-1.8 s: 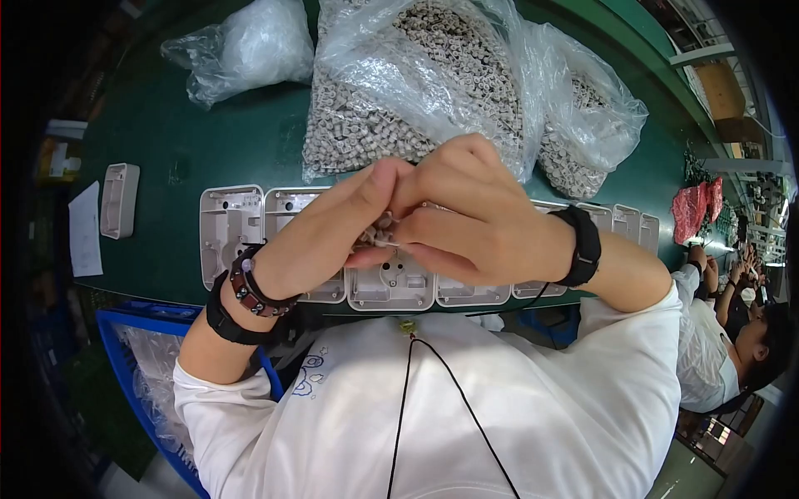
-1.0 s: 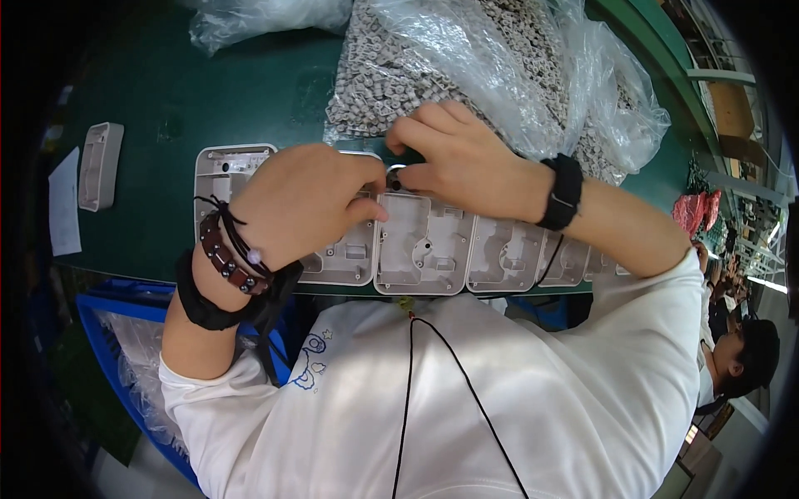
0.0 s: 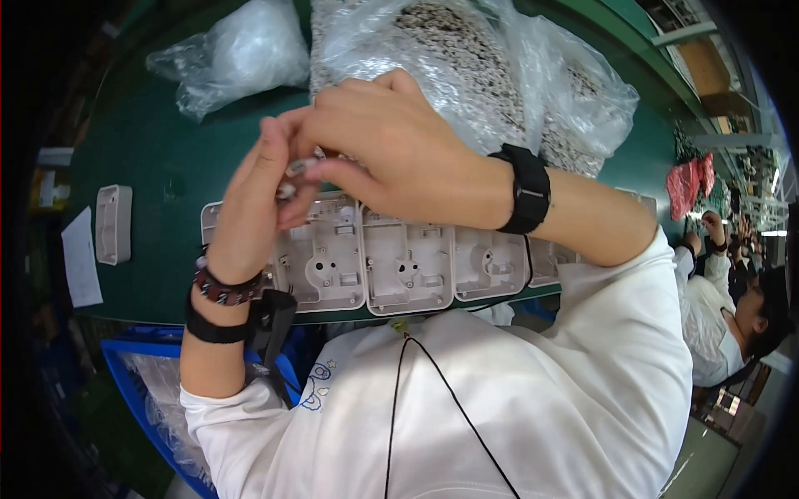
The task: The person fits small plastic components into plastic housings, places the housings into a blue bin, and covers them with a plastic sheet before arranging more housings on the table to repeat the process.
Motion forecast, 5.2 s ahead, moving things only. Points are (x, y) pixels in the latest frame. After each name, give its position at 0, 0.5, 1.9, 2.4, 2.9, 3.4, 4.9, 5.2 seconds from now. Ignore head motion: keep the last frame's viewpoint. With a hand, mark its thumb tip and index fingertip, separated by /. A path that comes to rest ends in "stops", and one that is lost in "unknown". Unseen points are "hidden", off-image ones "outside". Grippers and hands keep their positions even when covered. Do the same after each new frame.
white plastic housing: (114, 225) (114, 225) (114, 225) (114, 225) (114, 225) (114, 225) (148, 190) (168, 211)
handful of small grey plastic components: (293, 178) (253, 160) (219, 191) (192, 186) (171, 182) (154, 180) hidden hidden
left hand: (273, 116)/(332, 120) (242, 153)/(254, 137) (161, 120)/(248, 104) (183, 113)/(222, 94) (202, 126)/(214, 115) (102, 157)/(119, 144) (161, 186)/(154, 189) (173, 147)/(169, 158)
right hand: (325, 166)/(317, 150) (264, 160)/(250, 149) (233, 182)/(229, 164) (205, 105)/(210, 104) (209, 116)/(216, 118) (221, 209)/(213, 206) (388, 212)/(357, 218) (305, 210)/(276, 211)

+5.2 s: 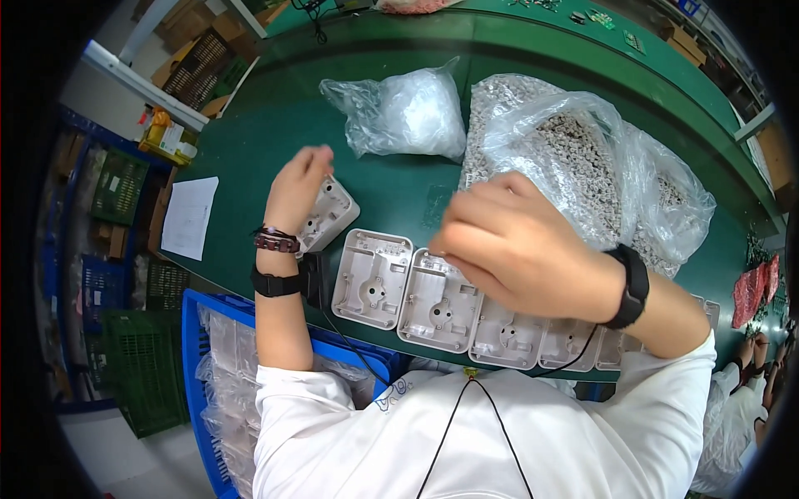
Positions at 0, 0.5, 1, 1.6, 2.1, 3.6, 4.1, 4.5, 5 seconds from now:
white plastic housing: (327, 215) (327, 215) (332, 207) (332, 211) (329, 207) (308, 212) stops
white plastic housing: hidden hidden hidden hidden (649, 313) (649, 313) (649, 313) (649, 313) (678, 327)
left hand: (337, 166)/(326, 173) (271, 130)/(344, 125) (310, 176)/(305, 176) (312, 176)/(309, 178) (310, 177)/(309, 177) (663, 290)/(649, 246) (577, 339)/(576, 313) (560, 364)/(568, 332) (560, 391)/(572, 350)
right hand: (467, 256)/(451, 250) (328, 178)/(327, 164) (328, 168)/(328, 163) (337, 181)/(334, 177) (423, 244)/(394, 226) (716, 242)/(726, 212) (678, 340)/(704, 321) (667, 326)/(697, 306) (657, 333)/(690, 306)

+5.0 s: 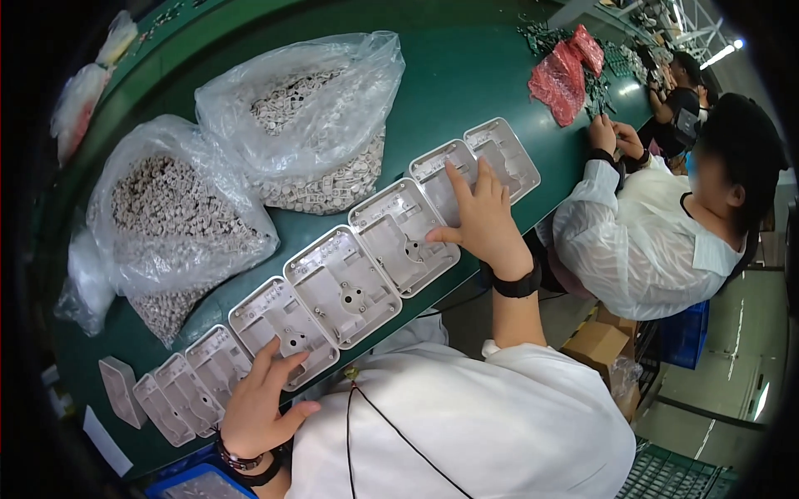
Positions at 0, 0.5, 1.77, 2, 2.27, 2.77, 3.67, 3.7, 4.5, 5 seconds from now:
white plastic housing: (342, 286) (342, 286) (342, 286) (342, 286) (342, 286) (342, 286) (342, 286) (342, 286) (342, 286) (371, 262)
white plastic housing: (403, 237) (438, 170) (442, 96) (442, 96) (442, 96) (442, 96) (444, 91) (445, 87) (471, 51) (471, 51)
white plastic housing: (444, 178) (466, 116) (465, 75) (465, 75) (465, 75) (465, 75) (473, 62) (473, 58) (506, 48) (506, 48)
white plastic housing: (504, 157) (507, 96) (479, 67) (479, 67) (479, 67) (479, 67) (511, 51) (511, 48) (533, 47) (533, 47)
left hand: (317, 406)/(299, 359) (301, 371)/(282, 339) (311, 403)/(302, 387) (317, 386)/(309, 371) (300, 409)/(294, 407) outside (287, 418)/(276, 376) (279, 414)/(273, 374) (274, 390)/(257, 360) (283, 378)/(270, 348)
right hand: (431, 227)/(451, 165) (460, 162)/(461, 109) unknown

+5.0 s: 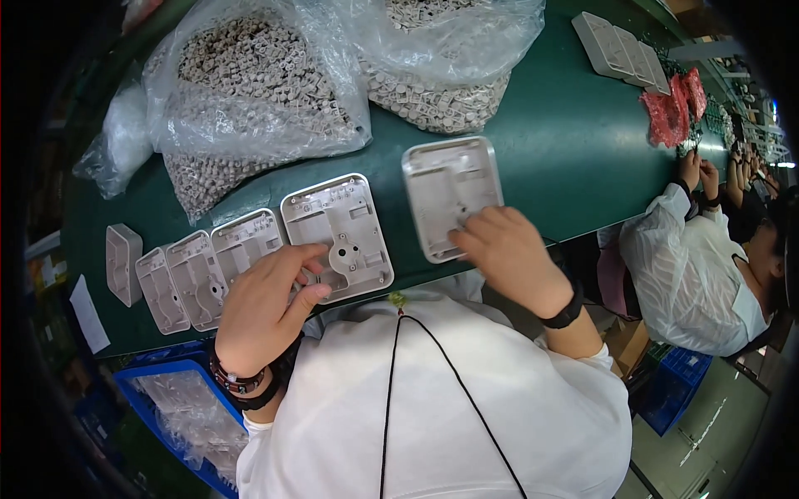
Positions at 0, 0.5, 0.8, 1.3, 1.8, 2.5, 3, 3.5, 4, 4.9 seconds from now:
white plastic housing: (122, 263) (122, 263) (122, 263) (122, 263) (122, 263) (122, 263) (122, 263) (122, 263) (122, 263) (137, 274)
white plastic housing: (161, 291) (161, 291) (161, 291) (162, 280) (180, 274) (335, 227) (337, 240) (507, 181) (580, 94) (584, 96)
white plastic housing: (197, 281) (197, 281) (197, 281) (197, 281) (227, 271) (436, 209) (429, 213) (564, 157) (619, 105) (627, 106)
white plastic housing: (247, 247) (247, 247) (247, 247) (247, 247) (298, 260) (507, 198) (522, 185) (600, 128) (643, 113) (657, 122)
white plastic housing: (337, 237) (337, 237) (337, 237) (337, 237) (378, 233) (583, 176) (588, 189) (644, 136) (675, 128) (684, 132)
white plastic housing: (453, 197) (570, 84) (561, 31) stops
left hand: (324, 287)/(319, 250) (327, 286)/(320, 249) (242, 281)/(230, 252) (171, 283)/(149, 289) (183, 279)/(164, 276) (298, 257)/(277, 215) (304, 267)/(292, 230) (474, 214)/(469, 179) (573, 160)/(563, 112) (186, 253)/(155, 255)
right hand: (470, 259)/(456, 245) (590, 124)/(580, 113) (582, 57)/(571, 47) (427, 259)/(393, 211) (415, 265)/(397, 212) (530, 203)/(560, 171) (456, 225)/(496, 169) (568, 162)/(575, 123) (621, 117)/(632, 94) (421, 214)/(397, 186)

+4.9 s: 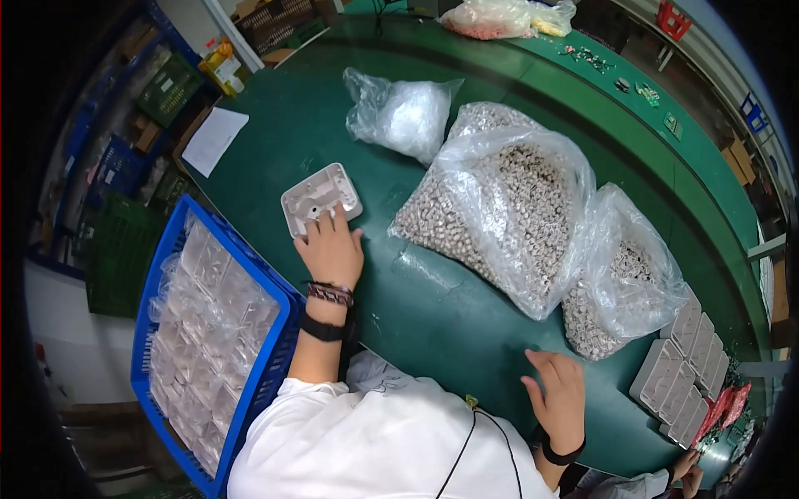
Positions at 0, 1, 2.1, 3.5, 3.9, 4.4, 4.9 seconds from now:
white plastic housing: (320, 200) (589, 389) hidden hidden hidden hidden hidden
left hand: (357, 233)/(339, 205) (560, 424)/(597, 417) (317, 304)/(317, 298) (236, 339)/(237, 336) (257, 347)/(249, 341) (233, 326)/(233, 326) (254, 332)/(253, 340)
right hand: (531, 379)/(536, 354) (553, 419)/(568, 409) (697, 374)/(705, 361) (343, 416)/(344, 412) (334, 408)/(336, 405) (342, 393)/(341, 391) (347, 389)/(344, 386)

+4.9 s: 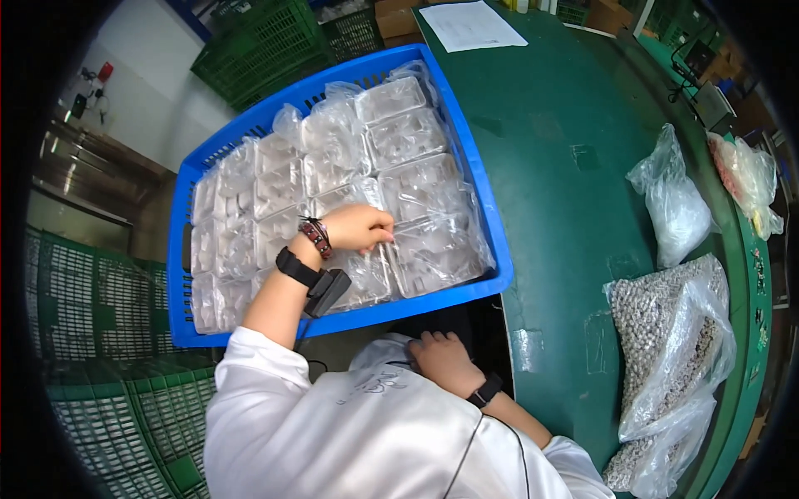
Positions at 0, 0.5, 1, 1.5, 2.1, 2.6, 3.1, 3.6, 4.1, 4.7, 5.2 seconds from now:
clear plastic wrapping bag: (431, 249) (355, 218) (350, 142) (326, 128) (342, 129) (341, 136) (350, 135) (351, 136) (364, 128) (379, 120) (243, 191)
white plastic housing: (437, 256) (404, 244) (423, 259) (423, 259) (423, 259) (423, 259) (423, 259) (423, 259) (423, 259) (423, 259) hidden
clear plastic wrapping bag: (365, 277) (365, 277) (365, 277) (365, 277) (365, 277) (365, 277) (365, 277) (365, 277) (345, 266) (294, 234) (243, 233)
white plastic housing: (365, 279) (365, 279) (365, 279) (365, 279) (365, 279) (365, 279) (365, 279) (365, 279) (365, 279) (322, 261) (325, 273)
left hand: (388, 236)/(377, 241) (312, 171)/(320, 179) (294, 183)/(296, 183) (364, 276)/(372, 260) (388, 265)/(397, 243) (310, 259)/(308, 249) (286, 253)/(291, 245) (296, 250)/(298, 250) (306, 262)/(305, 253) (240, 192)/(244, 196) (220, 155)/(232, 155)
right hand: (420, 356)/(418, 350) (409, 357)/(395, 346) (389, 108)/(378, 92) (378, 126)/(370, 113) (377, 126)/(378, 119) (382, 126)/(388, 122) stops

